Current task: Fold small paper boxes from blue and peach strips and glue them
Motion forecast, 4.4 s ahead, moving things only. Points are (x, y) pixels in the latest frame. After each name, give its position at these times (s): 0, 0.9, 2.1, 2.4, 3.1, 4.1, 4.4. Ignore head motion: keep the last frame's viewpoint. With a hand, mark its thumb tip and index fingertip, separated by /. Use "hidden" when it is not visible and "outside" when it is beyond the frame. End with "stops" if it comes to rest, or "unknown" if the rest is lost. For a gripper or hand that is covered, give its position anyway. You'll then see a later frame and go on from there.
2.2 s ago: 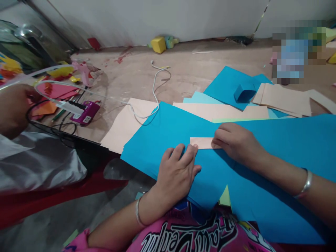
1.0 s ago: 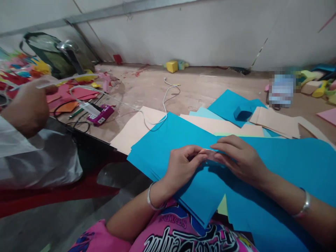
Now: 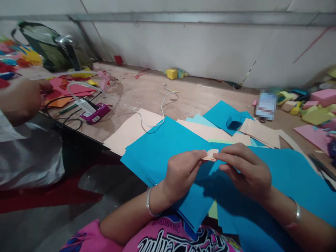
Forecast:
folded peach paper: (211, 155) (218, 160) (226, 169) (222, 164) (209, 161) (206, 158) (205, 157)
left hand: (204, 161)/(209, 156) (213, 162)/(219, 157) (220, 163)/(223, 167) (215, 159)/(217, 164) (206, 157)/(205, 157) (197, 157)/(197, 162) (200, 159)/(200, 163)
right hand: (222, 165)/(213, 157) (226, 158)/(217, 153) (226, 157)/(225, 166) (221, 155)/(216, 158) (213, 161)/(210, 166) (214, 152)/(212, 154) (213, 152)/(215, 156)

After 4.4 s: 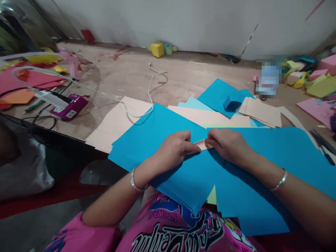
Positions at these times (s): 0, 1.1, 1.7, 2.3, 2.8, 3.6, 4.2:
folded peach paper: (202, 146) (196, 145) (195, 145) (194, 146) (200, 144) (193, 146) (195, 147)
left hand: (195, 148)/(196, 153) (186, 161)/(192, 155) (182, 158)/(190, 154) (186, 160)/(192, 157) (186, 160)/(192, 156) (185, 161)/(190, 158) (191, 152)/(194, 139)
right hand: (210, 139)/(212, 143) (207, 141)/(207, 145) (206, 141)/(209, 146) (203, 147)/(205, 151) (225, 155)/(224, 165) (209, 144)/(202, 136) (203, 147)/(202, 141)

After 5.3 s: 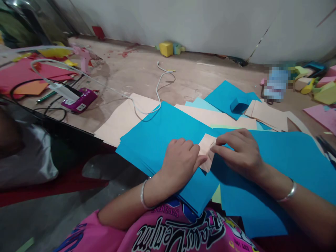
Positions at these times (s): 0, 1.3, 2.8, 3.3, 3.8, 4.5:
folded peach paper: (206, 152) (204, 149) (201, 143) (202, 144) (202, 152) (203, 152)
left hand: (206, 157)/(196, 157) (194, 158)/(191, 153) (198, 152)/(194, 156) (200, 150)/(194, 153) (196, 164)/(191, 162) (198, 157)/(199, 155)
right hand: (216, 147)/(215, 151) (218, 155)/(215, 157) (210, 151)/(213, 156) (210, 149)/(218, 155) (215, 158)/(220, 158) (211, 151)/(212, 156)

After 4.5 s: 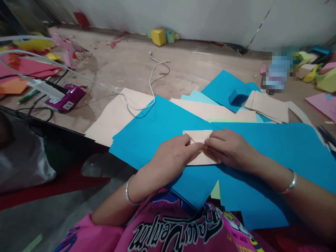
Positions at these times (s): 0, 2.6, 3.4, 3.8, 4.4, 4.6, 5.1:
left hand: (195, 153)/(196, 152) (182, 139)/(181, 140) (185, 141)/(188, 138) (198, 138)/(191, 143) (195, 143)/(192, 145) (195, 143)/(191, 145) (199, 145)/(195, 144)

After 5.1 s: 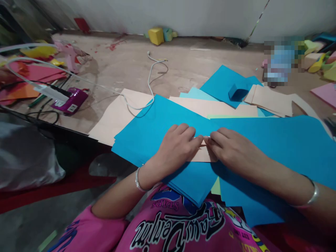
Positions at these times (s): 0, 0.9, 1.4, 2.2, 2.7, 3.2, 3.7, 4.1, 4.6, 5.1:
folded peach paper: (204, 150) (196, 149) (196, 147) (205, 134) (202, 143) (201, 145) (203, 145) (204, 144) (207, 144) (200, 145)
left hand: (199, 142)/(195, 141) (182, 143)/(187, 139) (157, 142)/(167, 139) (195, 155)/(208, 149) (197, 150)/(196, 132) (193, 143)/(191, 145) (192, 148)/(193, 147) (196, 151)/(200, 143) (194, 151)/(201, 141) (190, 150)/(195, 142)
right hand: (211, 144)/(213, 148) (210, 144)/(206, 141) (216, 143)/(209, 138) (214, 140)/(214, 138) (206, 140)/(206, 135) (210, 137)/(209, 141) (215, 142)/(218, 145) (214, 153)/(209, 148) (233, 146)/(225, 144) (215, 150)/(205, 141)

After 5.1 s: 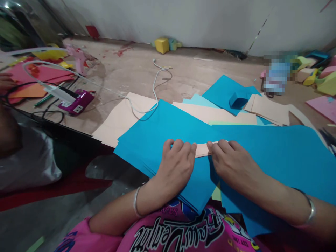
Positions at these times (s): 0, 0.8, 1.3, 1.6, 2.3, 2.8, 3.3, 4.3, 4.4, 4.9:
folded peach paper: (202, 150) (192, 149) (215, 128) (223, 114) (223, 123) (218, 125) (218, 125) (217, 128) (217, 129) (220, 135)
left hand: (192, 154)/(197, 146) (172, 153)/(181, 142) (211, 133)/(195, 141) (218, 118)/(221, 115) (225, 118)/(224, 119) (231, 125)/(222, 115) (214, 125)/(224, 117) (225, 125)/(223, 122) (228, 126)/(224, 122) (226, 125)/(225, 126)
right hand: (216, 155)/(207, 146) (210, 153)/(204, 141) (220, 127)/(217, 131) (227, 120)/(231, 129) (232, 113)/(234, 121) (226, 122)/(227, 123) (227, 121)/(229, 123) (225, 123)/(219, 123) (225, 123)/(219, 125) (228, 124)/(225, 123)

